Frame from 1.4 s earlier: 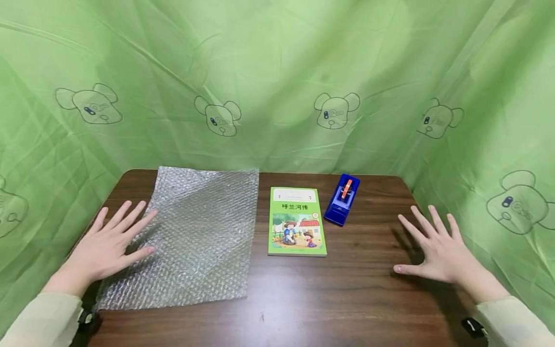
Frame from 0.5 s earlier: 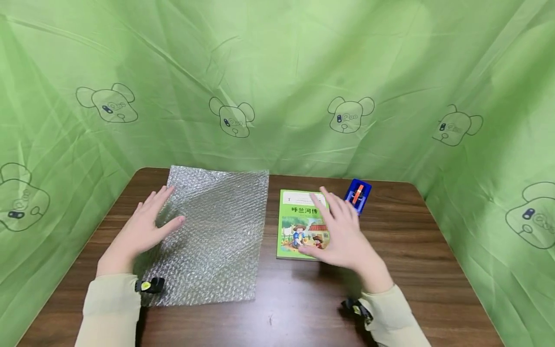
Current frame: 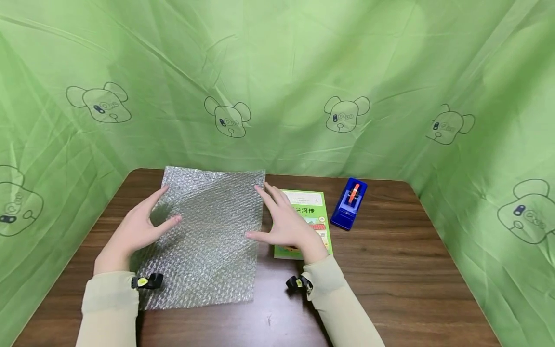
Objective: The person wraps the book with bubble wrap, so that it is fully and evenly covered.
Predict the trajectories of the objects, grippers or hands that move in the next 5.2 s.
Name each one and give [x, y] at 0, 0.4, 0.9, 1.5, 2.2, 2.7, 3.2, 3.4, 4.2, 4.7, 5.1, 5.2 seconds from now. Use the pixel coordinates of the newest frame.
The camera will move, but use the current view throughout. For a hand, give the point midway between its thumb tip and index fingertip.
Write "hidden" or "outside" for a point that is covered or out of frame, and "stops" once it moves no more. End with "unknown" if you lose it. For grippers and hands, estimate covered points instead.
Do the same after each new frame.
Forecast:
clear bubble wrap sheet: [203, 232] [203, 232] [203, 232] [206, 231] [211, 233] stops
left hand: [168, 202] [172, 205] [172, 215] [177, 224] [184, 222] stops
right hand: [248, 211] [236, 221] [234, 240] [233, 243] [232, 245] [236, 244] [239, 241] stops

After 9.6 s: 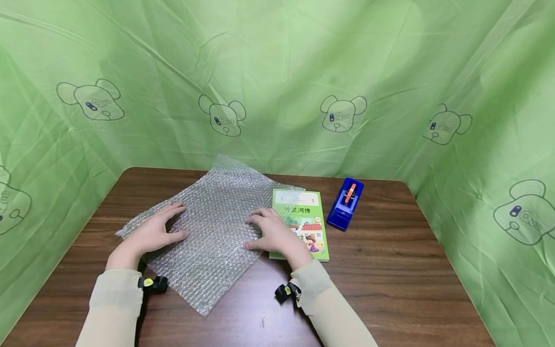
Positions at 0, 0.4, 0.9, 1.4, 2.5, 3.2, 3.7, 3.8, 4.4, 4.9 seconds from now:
right hand: [242, 234] [242, 235] [255, 234] [298, 227] [319, 231] [311, 234] stops

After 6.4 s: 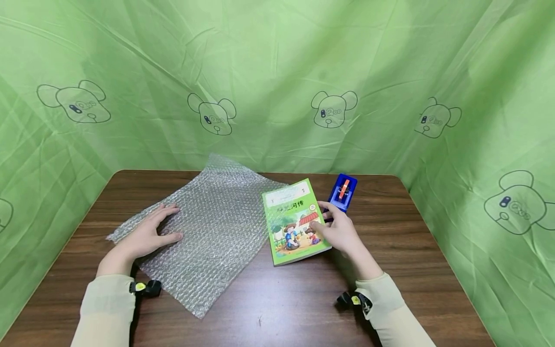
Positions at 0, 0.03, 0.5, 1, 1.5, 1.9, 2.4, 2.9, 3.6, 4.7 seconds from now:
clear bubble wrap sheet: [206, 230] [206, 230] [206, 230] [206, 230] [206, 230] [206, 230] [206, 230] [222, 230] [233, 230] [240, 228]
green illustrated book: [295, 221] [296, 221] [299, 219] [303, 224] [321, 213] [334, 202] [328, 198] [326, 199] [319, 201] [298, 198]
right hand: [314, 214] [314, 214] [318, 210] [320, 210] [337, 198] [353, 189] [350, 187] [348, 187] [342, 188] [320, 185]

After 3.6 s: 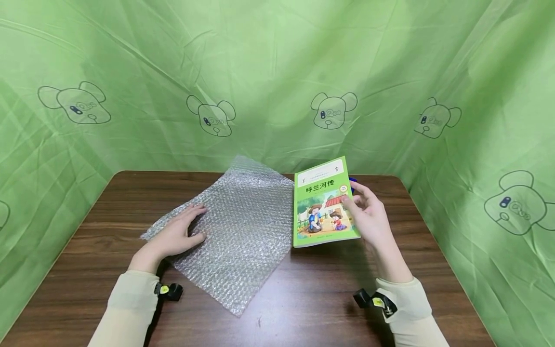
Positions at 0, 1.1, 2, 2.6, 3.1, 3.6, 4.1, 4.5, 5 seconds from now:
green illustrated book: [323, 202] [302, 199] [260, 202] [252, 214] [251, 215] [250, 215] stops
right hand: [346, 189] [324, 187] [282, 193] [271, 204] [271, 212] [271, 214] stops

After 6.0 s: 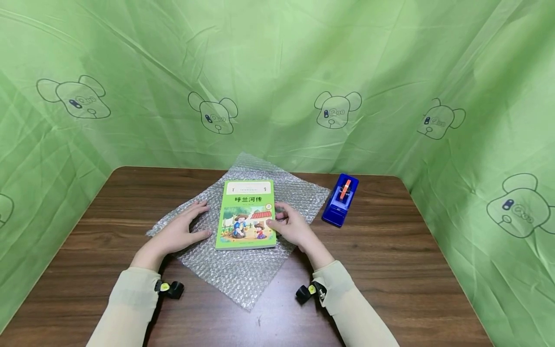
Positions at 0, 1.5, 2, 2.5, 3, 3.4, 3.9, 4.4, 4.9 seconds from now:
right hand: [269, 214] [261, 229] stops

